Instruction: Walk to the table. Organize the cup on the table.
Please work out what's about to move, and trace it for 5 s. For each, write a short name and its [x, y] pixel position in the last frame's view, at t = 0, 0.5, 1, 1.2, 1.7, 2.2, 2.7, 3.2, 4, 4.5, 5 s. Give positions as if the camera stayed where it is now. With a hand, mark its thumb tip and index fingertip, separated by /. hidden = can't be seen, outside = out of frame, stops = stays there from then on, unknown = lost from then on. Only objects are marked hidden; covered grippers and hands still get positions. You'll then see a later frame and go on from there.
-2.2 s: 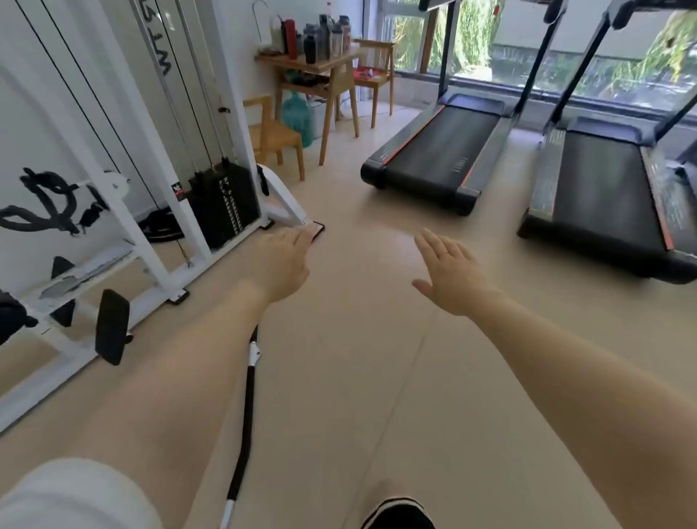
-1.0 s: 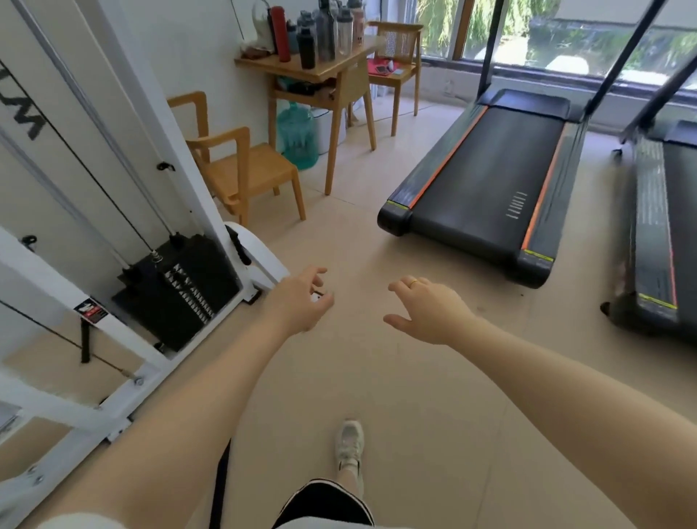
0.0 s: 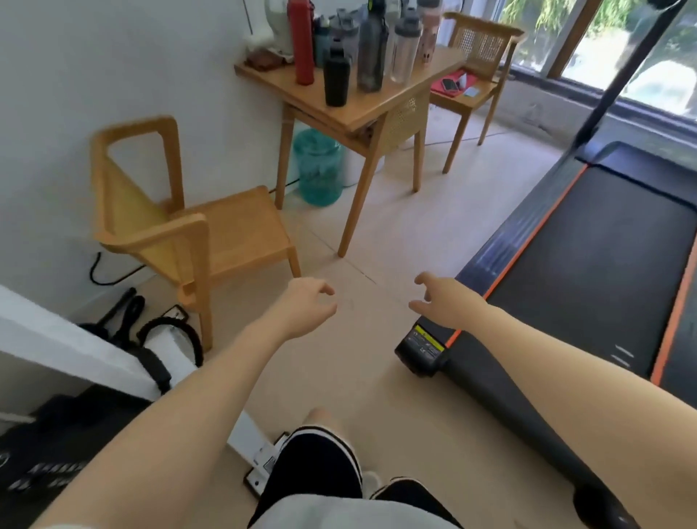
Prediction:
left hand: [335, 300]/[333, 290] [351, 149]/[354, 147] [414, 85]/[417, 87] [444, 57]/[447, 57] [476, 20]/[477, 17] outside outside [445, 16]/[421, 9] [412, 12]/outside [420, 8]/[418, 2] [419, 4]/outside
right hand: [408, 300]/[415, 278] [397, 171]/[402, 165] [450, 109]/[456, 113] [468, 81]/[473, 86] [493, 44]/[495, 49] [489, 10]/[485, 11] outside [440, 0]/outside outside outside outside

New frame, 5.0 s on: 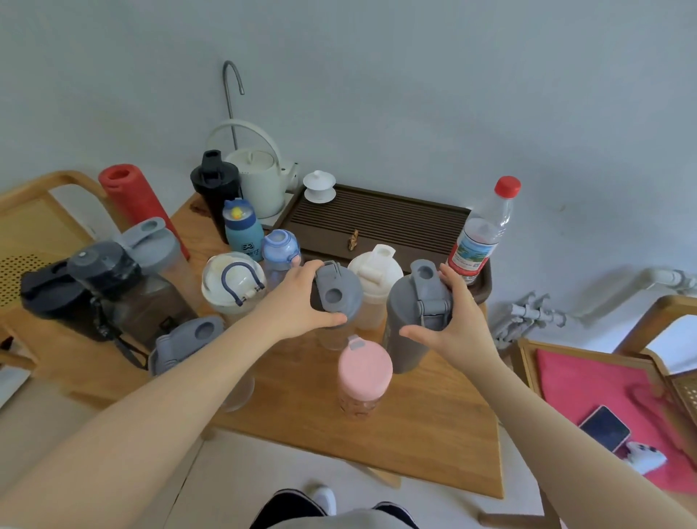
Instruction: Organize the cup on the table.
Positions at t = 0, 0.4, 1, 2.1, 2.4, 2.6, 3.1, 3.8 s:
smoky gray shaker bottle with gray lid: [414, 320] [409, 320] [413, 325] [404, 314] [406, 317] [415, 310] [328, 161] [93, 74]
clear shaker with gray lid and red logo: [335, 303] [338, 309] [342, 312] [335, 307] [337, 303] [343, 293] [255, 185] [56, 72]
left hand: [346, 320]/[326, 263] [349, 284]/[315, 261] [329, 332]/[368, 269] [357, 312]/[347, 271] [358, 324]/[344, 259] [363, 313]/[343, 231] [266, 190]/[246, 64] [37, 39]/outside
right hand: [396, 331]/[437, 264] [393, 340]/[429, 270] [404, 343]/[413, 266] [393, 334]/[406, 255] [395, 336]/[410, 257] [404, 327]/[418, 244] [322, 163]/[343, 50] [83, 52]/outside

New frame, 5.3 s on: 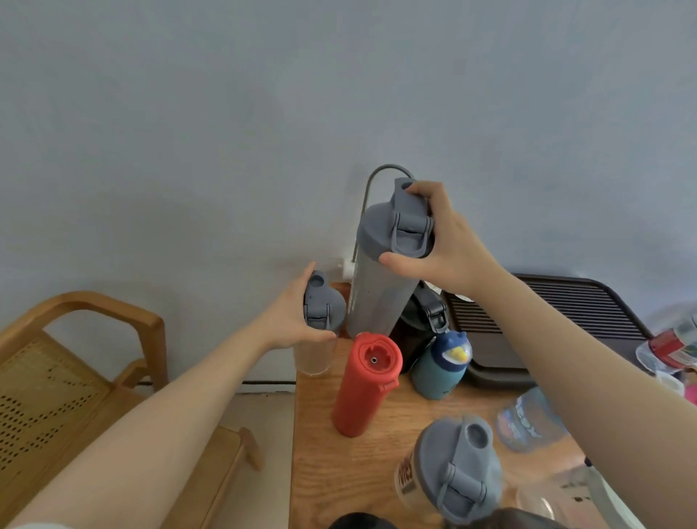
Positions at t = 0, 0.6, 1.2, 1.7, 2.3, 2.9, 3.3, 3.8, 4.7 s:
smoky gray shaker bottle with gray lid: [387, 262] [355, 306] [365, 318] [365, 318] [340, 339] [345, 323] [345, 330] [343, 335] [359, 356]
clear shaker with gray lid and red logo: [319, 325] [309, 321] [313, 320] [301, 310] [326, 284] [329, 307] [298, 298] [303, 327] [301, 380]
tall black shaker bottle: [417, 324] [417, 324] [412, 318] [409, 336] [409, 342] stops
left hand: [342, 334]/[316, 260] [329, 333]/[309, 262] [338, 330]/[299, 259] [388, 366]/[373, 302] [320, 298]/[290, 272] [334, 329]/[315, 293] [309, 330]/[281, 286] [314, 346]/[292, 298] [313, 408]/[293, 344]
right hand: [381, 253]/[402, 192] [357, 331]/[372, 268] [402, 319]/[411, 263] [395, 338]/[405, 280] [335, 327]/[330, 292] [343, 320]/[340, 288] [349, 323]/[344, 289] [349, 337]/[349, 307] [355, 351]/[359, 285]

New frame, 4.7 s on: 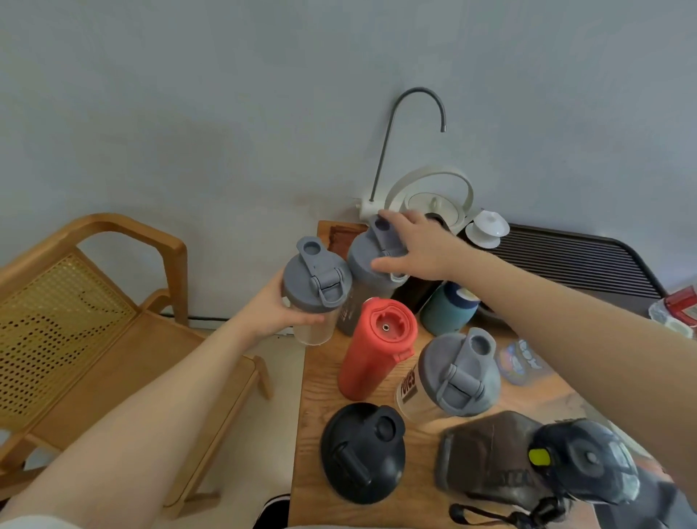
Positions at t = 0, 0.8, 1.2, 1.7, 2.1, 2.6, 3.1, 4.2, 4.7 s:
smoky gray shaker bottle with gray lid: [372, 270] [429, 298] [443, 293] [443, 293] [443, 293] [443, 293] [443, 293] [479, 285] [475, 261]
clear shaker with gray lid and red logo: [316, 292] [364, 281] [380, 284] [380, 291] [377, 291] [389, 274] [394, 262] [409, 247] [414, 260]
tall black shaker bottle: [419, 286] [419, 286] [424, 246] [374, 233] [357, 241] [336, 258] [330, 250] stops
left hand: [326, 317]/[310, 262] [369, 311]/[363, 258] [375, 320]/[378, 263] [389, 246]/[369, 199] [378, 239]/[362, 196] [344, 253]/[343, 213] [402, 269]/[421, 208] [466, 298]/[479, 231] [407, 284]/[415, 213]
right hand: [369, 264]/[377, 206] [413, 303]/[422, 254] [411, 249]/[432, 208] [365, 219]/[379, 213] [362, 271]/[374, 245] [385, 232]/[395, 228] [429, 233]/[435, 217] [472, 310]/[480, 221] [462, 277]/[460, 230]

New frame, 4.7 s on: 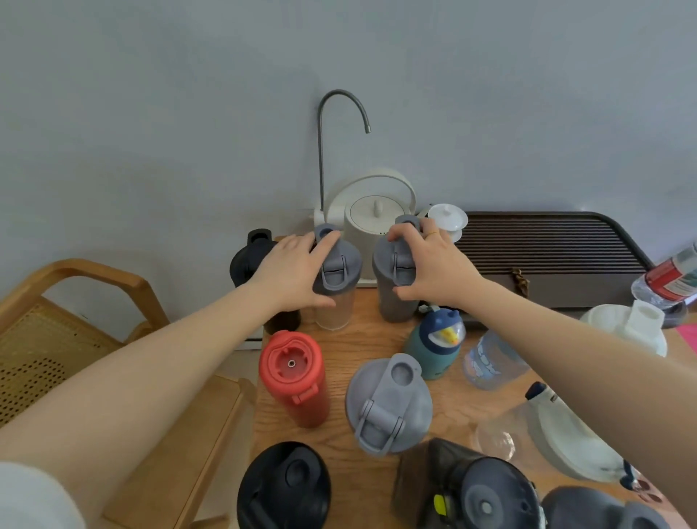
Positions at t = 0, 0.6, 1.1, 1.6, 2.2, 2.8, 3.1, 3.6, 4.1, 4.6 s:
smoky gray shaker bottle with gray lid: [397, 273] [383, 283] [390, 275] [391, 272] [402, 271] [412, 258] stops
clear shaker with gray lid and red logo: [335, 279] [323, 278] [323, 278] [333, 274] [353, 270] [348, 253] stops
tall black shaker bottle: [261, 273] [273, 285] [285, 276] [281, 252] stops
red thermos bottle: [295, 377] [295, 377] [295, 377] [295, 377] [295, 377] [295, 377] [300, 384] [277, 319] stops
clear shaker with gray lid and dark logo: [388, 406] [388, 406] [388, 406] [388, 406] [388, 406] [385, 409] [373, 413] [343, 334] [333, 319] [335, 322]
left hand: [339, 302]/[340, 225] [294, 287]/[276, 216] [294, 285]/[286, 220] [339, 289]/[361, 201] [357, 290]/[369, 226] [304, 425]/[342, 338] [301, 414]/[328, 332] [277, 339]/[296, 264] [279, 312]/[289, 242] [285, 321]/[296, 261]
right hand: [397, 287]/[389, 237] [380, 297]/[380, 243] [405, 279]/[395, 229] [385, 276]/[399, 202] [386, 270]/[412, 200] [361, 419]/[354, 346] [363, 473]/[351, 365] [333, 355]/[317, 288] [322, 346]/[310, 261] [330, 319]/[314, 293]

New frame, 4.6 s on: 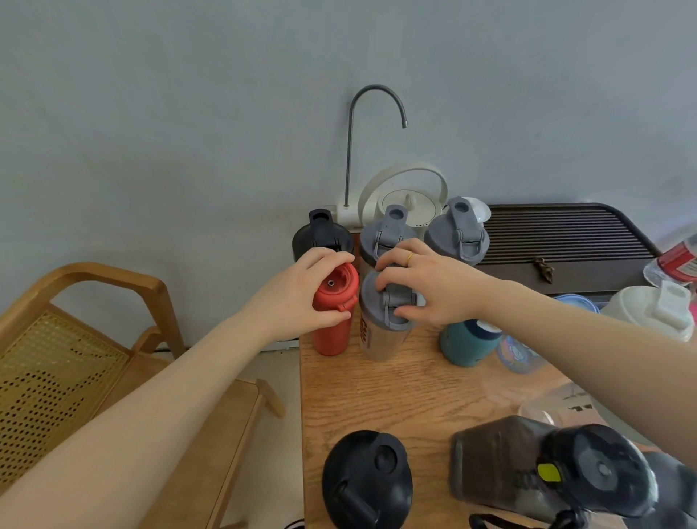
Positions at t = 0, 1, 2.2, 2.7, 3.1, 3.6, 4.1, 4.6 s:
red thermos bottle: [333, 307] [329, 283] stops
clear shaker with gray lid and dark logo: [388, 313] [391, 297] stops
dark square bottle with strap and green button: [544, 469] [544, 469] [544, 469] [544, 469] [515, 437] [470, 387] [389, 384] [353, 369]
clear bottle with white lid and navy loop: [583, 412] [583, 412] [583, 412] [668, 419] [573, 376] [520, 362] [501, 366] [431, 384]
left hand: [352, 312]/[357, 253] [504, 322]/[521, 277] [532, 352]/[537, 305] unknown
right hand: [392, 308]/[372, 284] [535, 304]/[536, 268] [587, 317]/[571, 271] [626, 419]/[556, 357] [537, 393]/[498, 317] [474, 355]/[461, 287] [486, 389]/[466, 328] [425, 414]/[411, 346]

